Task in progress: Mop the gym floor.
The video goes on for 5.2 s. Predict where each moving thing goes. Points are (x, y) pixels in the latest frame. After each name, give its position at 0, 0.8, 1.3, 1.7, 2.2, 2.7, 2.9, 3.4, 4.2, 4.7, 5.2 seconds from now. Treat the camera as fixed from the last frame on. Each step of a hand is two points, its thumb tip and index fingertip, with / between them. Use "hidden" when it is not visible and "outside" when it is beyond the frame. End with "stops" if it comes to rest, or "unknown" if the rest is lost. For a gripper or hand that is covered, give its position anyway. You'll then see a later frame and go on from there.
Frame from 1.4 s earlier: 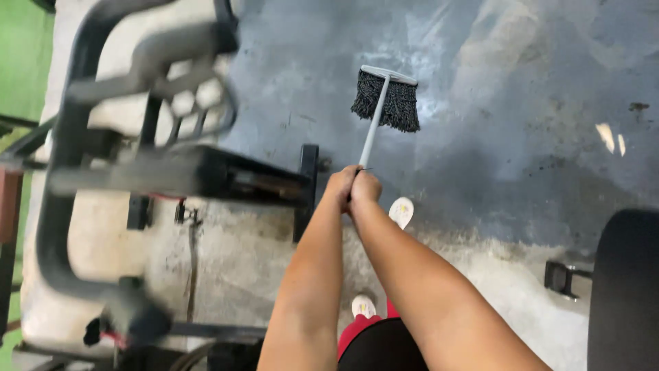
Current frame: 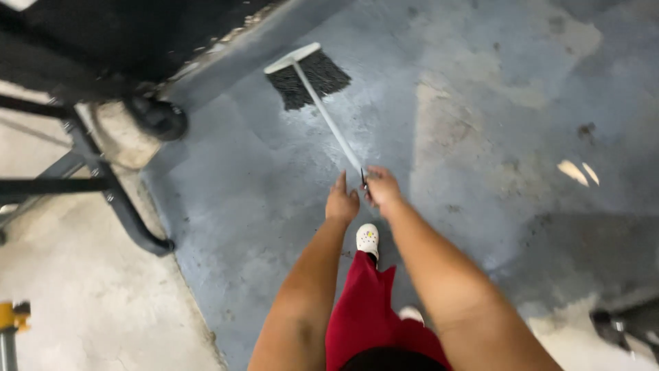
gray-handled mop with dark strings: (311, 91) (487, 268) (569, 334) (558, 172) (479, 26) (592, 29) outside outside outside outside outside
left hand: (354, 190)/(343, 173) (597, 368)/(595, 331) outside (604, 161)/(623, 150) (494, 86)/(500, 75) (583, 98)/(580, 77) outside outside outside outside outside
right hand: (366, 177)/(368, 168) outside outside outside (622, 68)/(606, 54) outside outside outside outside outside outside

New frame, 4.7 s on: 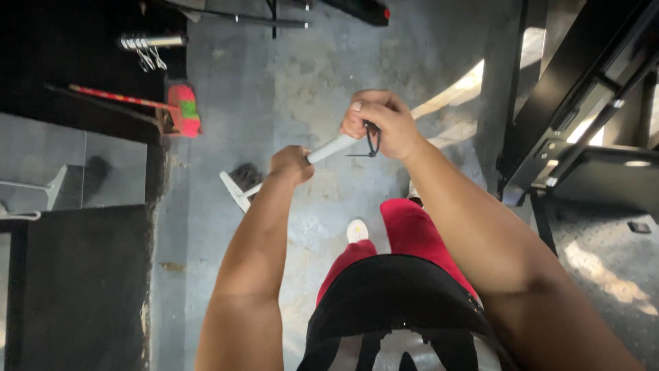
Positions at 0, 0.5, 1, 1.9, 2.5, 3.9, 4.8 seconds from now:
gray-handled mop with dark strings: (250, 190) (355, 98) outside outside outside outside outside
left hand: (307, 168)/(313, 162) (422, 87)/(420, 82) outside outside outside outside outside
right hand: (357, 107)/(364, 124) outside outside outside outside outside outside

